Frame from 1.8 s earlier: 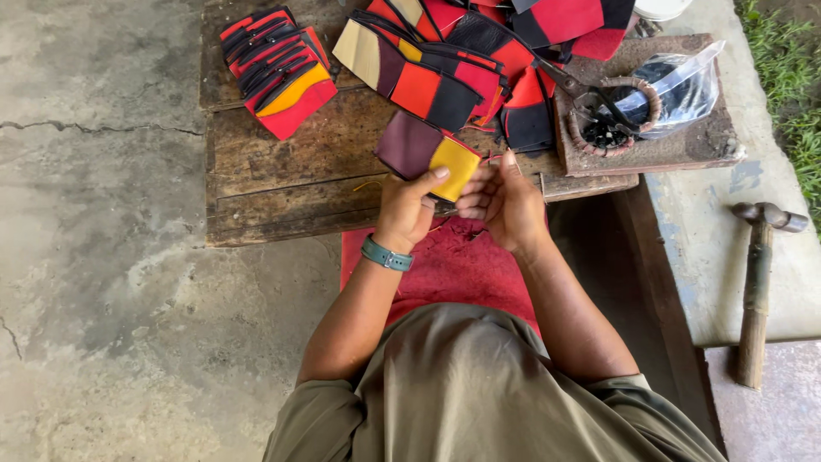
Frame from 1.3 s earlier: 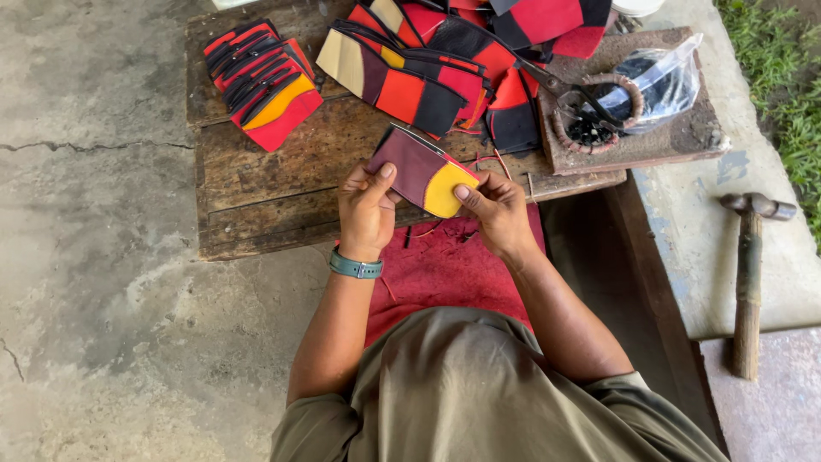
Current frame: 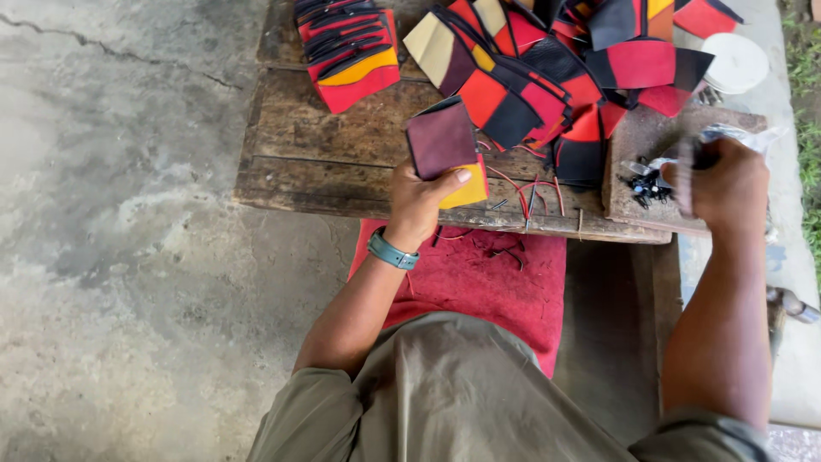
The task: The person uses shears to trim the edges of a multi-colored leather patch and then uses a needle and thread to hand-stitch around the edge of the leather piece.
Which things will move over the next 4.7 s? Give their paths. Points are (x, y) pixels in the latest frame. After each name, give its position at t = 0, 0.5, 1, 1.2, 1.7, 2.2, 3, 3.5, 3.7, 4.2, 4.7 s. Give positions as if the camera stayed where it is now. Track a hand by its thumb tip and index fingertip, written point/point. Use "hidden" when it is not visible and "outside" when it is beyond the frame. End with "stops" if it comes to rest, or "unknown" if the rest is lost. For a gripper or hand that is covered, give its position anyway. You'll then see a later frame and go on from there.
purple and yellow leather pouch: (446, 151) (496, 195) (483, 190) (467, 173) (474, 176) (471, 180) (473, 199) (477, 214) (478, 225) (479, 236) (495, 253)
large shears with wrapped handle: (688, 160) (567, 210) (558, 205) (540, 230) (507, 257) (503, 258) (501, 260) (503, 260) (504, 260) (508, 255) (594, 222)
left hand: (463, 173)/(458, 154) (475, 172)/(476, 170) (489, 196)/(490, 176) (485, 194)/(484, 163) (488, 198)/(487, 171) (485, 201)/(484, 173) (488, 201)/(486, 178) (489, 212)/(488, 190) (490, 219)/(489, 195) (493, 231)/(494, 207) (505, 243)/(507, 228)
right hand: (670, 169)/(696, 168) (503, 230)/(533, 222) (503, 226)/(523, 221) (510, 244)/(510, 257) (481, 277)/(487, 276) (485, 281)/(485, 288) (478, 283)/(482, 292) (478, 275)/(478, 288) (479, 276)/(477, 270) (487, 270)/(483, 276) (520, 236)/(545, 228)

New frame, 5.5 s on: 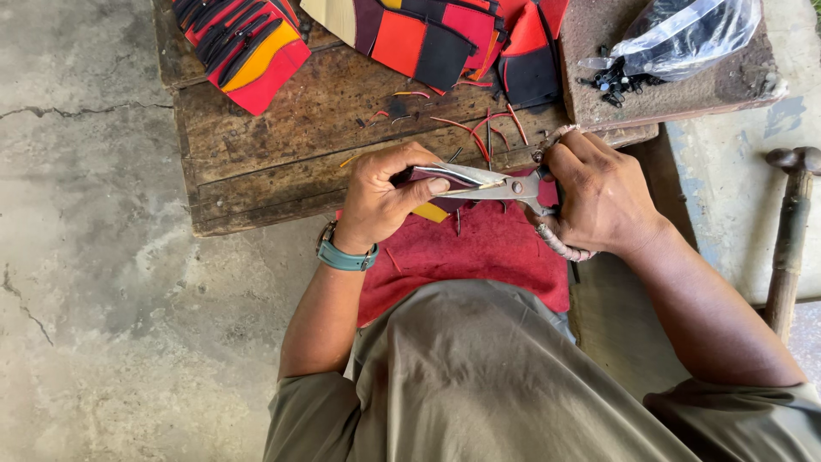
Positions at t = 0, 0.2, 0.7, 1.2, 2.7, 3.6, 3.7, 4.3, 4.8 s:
purple and yellow leather pouch: (436, 190) (434, 191) (435, 194) (436, 200) (398, 135) (470, 165) (468, 166) (462, 177) (447, 177)
large shears with wrapped handle: (518, 187) (517, 191) (518, 186) (506, 191) (523, 120) (546, 80) stops
left hand: (446, 185)/(440, 173) (446, 188)/(437, 174) (448, 191)/(439, 176) (452, 201)/(447, 180) (428, 147)/(419, 127) (454, 188)/(442, 194) (455, 182)/(442, 196) (452, 142)/(454, 131) (446, 143)/(447, 137)
right hand: (535, 210)/(553, 168) (534, 208)/(556, 177) (544, 205)/(556, 176) (534, 204)/(546, 176) (476, 155)/(471, 153) (478, 141)/(491, 108) (484, 138)/(494, 104) (472, 154)/(501, 136) (473, 153)/(503, 126)

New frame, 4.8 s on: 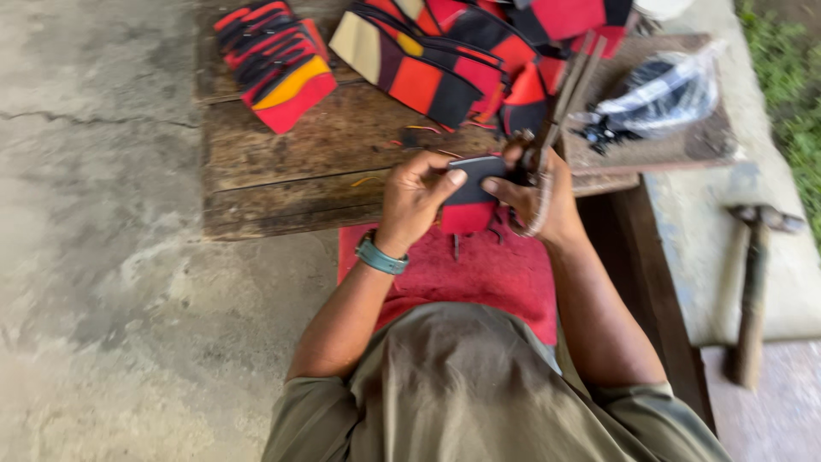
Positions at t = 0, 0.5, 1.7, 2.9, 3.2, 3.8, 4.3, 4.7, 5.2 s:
purple and yellow leather pouch: (471, 194) (381, 163) (359, 96) (340, 112) stops
large shears with wrapped handle: (549, 135) (577, 135) (592, 186) (571, 190) (589, 172) (529, 157) (531, 162) (525, 166) (522, 167)
black, orange, purple and cream leather pouch: (403, 76) (403, 76) (403, 76) (485, 100) (524, 204) (492, 164) (488, 169) (487, 170) (481, 174)
left hand: (463, 176)/(463, 171) (363, 168)/(359, 160) (342, 131)/(318, 83) (457, 107)/(462, 102) (521, 228)/(516, 214) (475, 176)/(469, 185) (480, 190)/(468, 185) (481, 199)/(473, 179) (474, 185)/(462, 168)
right hand: (484, 186)/(511, 166) (508, 180)/(528, 166) (550, 216)/(562, 214) (536, 211)/(536, 217) (527, 207)/(544, 198) (500, 194)/(500, 182) (497, 194)/(499, 180) (495, 198)/(497, 179) (481, 203)/(489, 180)

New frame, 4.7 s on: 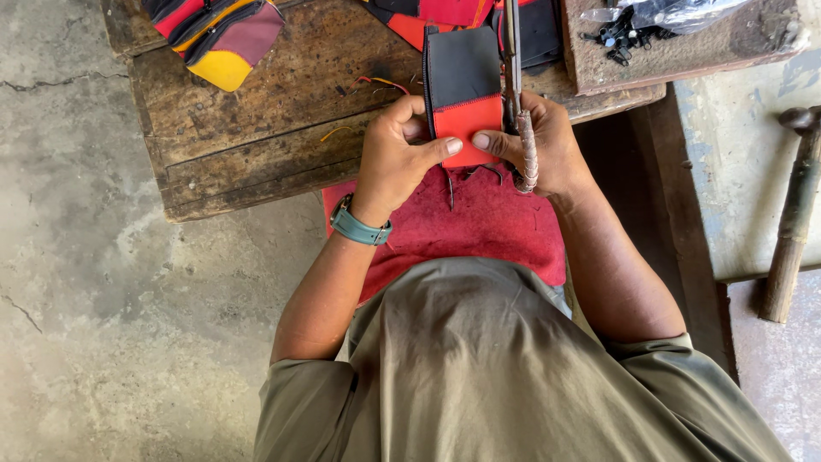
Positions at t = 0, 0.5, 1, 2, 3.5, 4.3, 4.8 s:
large shears with wrapped handle: (514, 87) (512, 89) (539, 104) (513, 94) (512, 109) (504, 106) (510, 103)
black, orange, purple and cream leather pouch: (464, 99) (458, 104) (472, 111) (453, 116) (458, 134) (442, 119) (454, 120)
left hand: (459, 139)/(448, 112) (449, 119)/(434, 97) (446, 104)/(430, 107) (427, 72)/(431, 71) (435, 100)/(441, 90) (412, 85)/(418, 87) (424, 89)/(430, 86)
right hand: (476, 137)/(479, 108) (460, 144)/(470, 110) (469, 156)/(485, 104) (464, 151)/(469, 116) (454, 170)/(463, 127) (458, 166)/(466, 131) (453, 162)/(461, 117)

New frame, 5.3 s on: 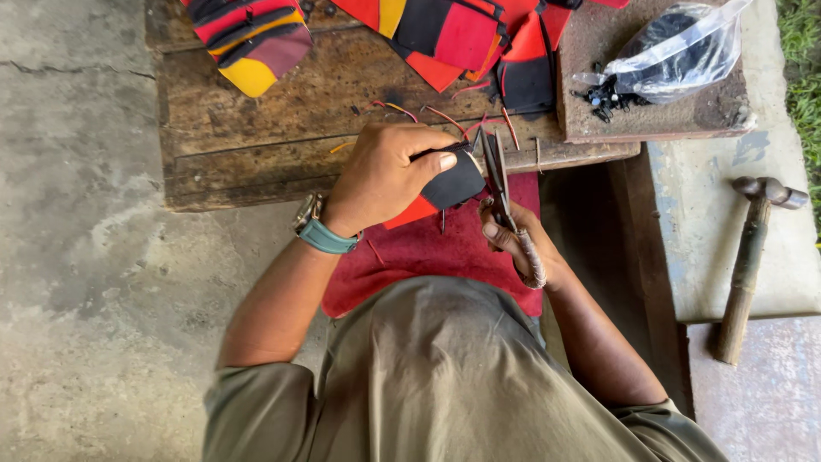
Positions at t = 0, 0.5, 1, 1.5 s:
large shears with wrapped handle: (502, 205) (499, 214) (499, 213) (466, 118)
black, orange, purple and cream leather pouch: (431, 187) (433, 213) (435, 211) (392, 176)
left hand: (450, 158)/(452, 141) (464, 179)/(472, 161) (468, 177)/(473, 162) (405, 155)/(400, 126)
right hand: (483, 228)/(488, 224) (480, 235)/(496, 237) (483, 228)/(486, 237) (483, 158)/(494, 128)

